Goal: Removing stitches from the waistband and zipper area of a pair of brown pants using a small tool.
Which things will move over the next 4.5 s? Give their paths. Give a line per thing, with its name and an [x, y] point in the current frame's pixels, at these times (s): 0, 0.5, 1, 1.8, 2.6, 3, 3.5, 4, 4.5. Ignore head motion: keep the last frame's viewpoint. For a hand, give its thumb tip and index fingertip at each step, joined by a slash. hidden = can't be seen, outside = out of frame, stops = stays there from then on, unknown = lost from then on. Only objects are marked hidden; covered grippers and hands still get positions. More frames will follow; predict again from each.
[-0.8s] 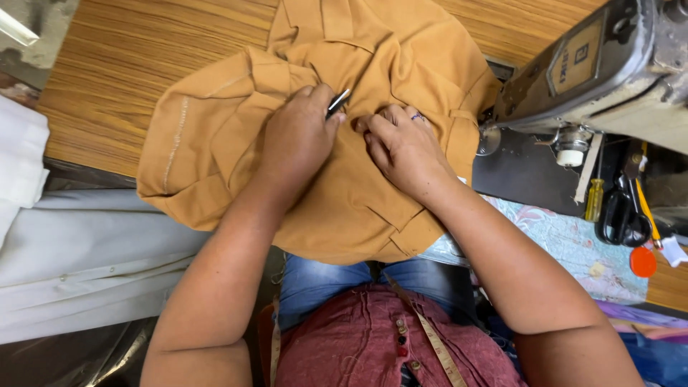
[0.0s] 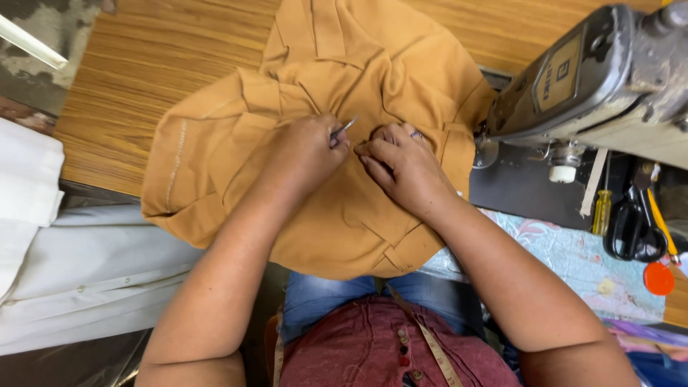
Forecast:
brown pants: [328, 145] [328, 145] [328, 145] [328, 145] [328, 145] [322, 153] stops
small black thread snips: [340, 132] [342, 132] [340, 130] [321, 117] [346, 129] [301, 111] [289, 107] [287, 105] [329, 120]
left hand: [343, 143]/[339, 140] [341, 136]/[336, 138] [340, 140]/[335, 138] [330, 133]/[325, 127] [344, 141]/[335, 137] [321, 117]/[321, 121] [305, 119]/[319, 108] [306, 115]/[318, 103] [330, 128]/[322, 126]
right hand: [363, 159]/[365, 155] [362, 160]/[363, 155] [361, 162]/[361, 158] [358, 158]/[360, 153] [360, 157]/[361, 153] [357, 149]/[360, 149] [344, 145]/[351, 140] [397, 94]/[395, 103] [359, 177]/[351, 157]

